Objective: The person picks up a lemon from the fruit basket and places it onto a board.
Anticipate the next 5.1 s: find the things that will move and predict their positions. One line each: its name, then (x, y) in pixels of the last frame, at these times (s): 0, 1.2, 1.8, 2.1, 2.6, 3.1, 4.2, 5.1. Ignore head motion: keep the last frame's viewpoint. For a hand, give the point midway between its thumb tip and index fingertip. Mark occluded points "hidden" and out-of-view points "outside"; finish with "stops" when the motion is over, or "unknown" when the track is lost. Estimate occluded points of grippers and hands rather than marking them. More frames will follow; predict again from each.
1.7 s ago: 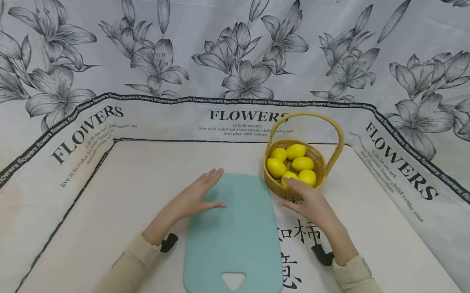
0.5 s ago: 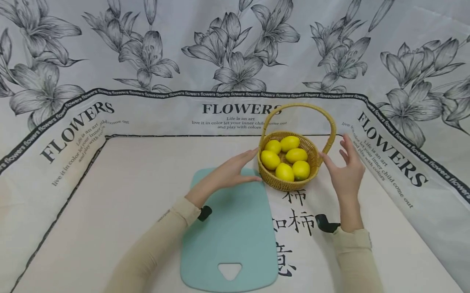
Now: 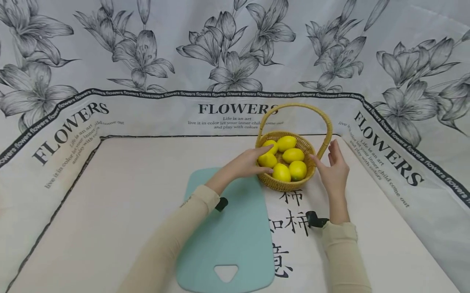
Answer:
left hand: (281, 158) (294, 169) (294, 170) (293, 170) (292, 172) (293, 172) (294, 170) (286, 163)
right hand: (330, 147) (321, 154) (320, 157) unknown

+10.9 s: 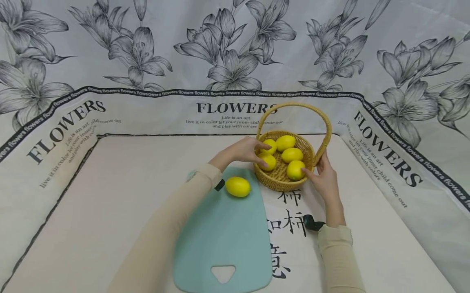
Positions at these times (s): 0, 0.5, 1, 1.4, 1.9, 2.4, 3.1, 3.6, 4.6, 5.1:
yellow lemon: (267, 162) (268, 162) (268, 162) (268, 162) (268, 162) (271, 160) (266, 159) (241, 164) (206, 178) (204, 182)
left hand: (277, 157) (279, 158) (278, 160) (277, 162) (277, 161) (280, 160) (275, 158) (249, 163) (216, 176) (214, 180)

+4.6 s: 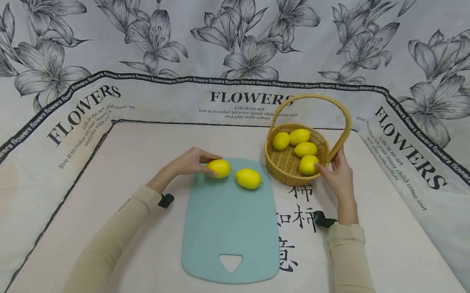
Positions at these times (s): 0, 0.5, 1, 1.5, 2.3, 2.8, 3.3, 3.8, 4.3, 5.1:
left hand: (227, 167) (225, 171) (224, 170) (225, 171) (226, 167) (241, 156) (265, 152) (286, 153) (311, 159) (326, 155)

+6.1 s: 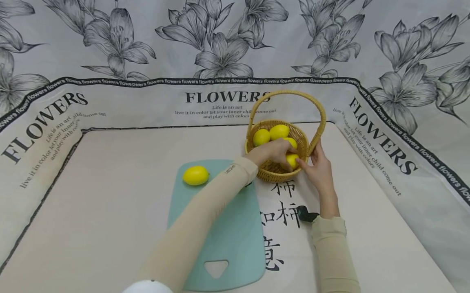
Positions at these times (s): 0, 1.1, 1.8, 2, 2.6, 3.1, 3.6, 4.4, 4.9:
yellow lemon: (292, 161) (288, 160) (285, 158) (284, 158) (275, 163) (264, 163) (252, 170) (237, 185) (233, 200)
left hand: (302, 161) (298, 161) (295, 158) (294, 158) (286, 162) (275, 162) (264, 169) (248, 185) (243, 199)

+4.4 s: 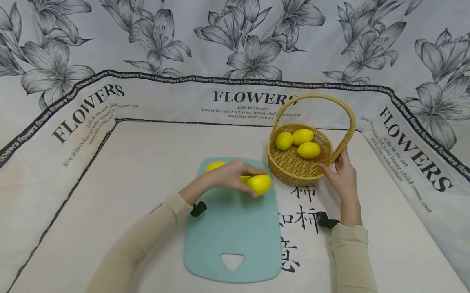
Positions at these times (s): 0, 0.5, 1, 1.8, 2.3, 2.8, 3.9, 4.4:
yellow lemon: (258, 184) (254, 198) (252, 204) (252, 206) (254, 207) (256, 212) stops
left hand: (269, 185) (263, 198) (262, 205) (265, 206) (265, 207) (266, 211) (268, 209) (270, 206)

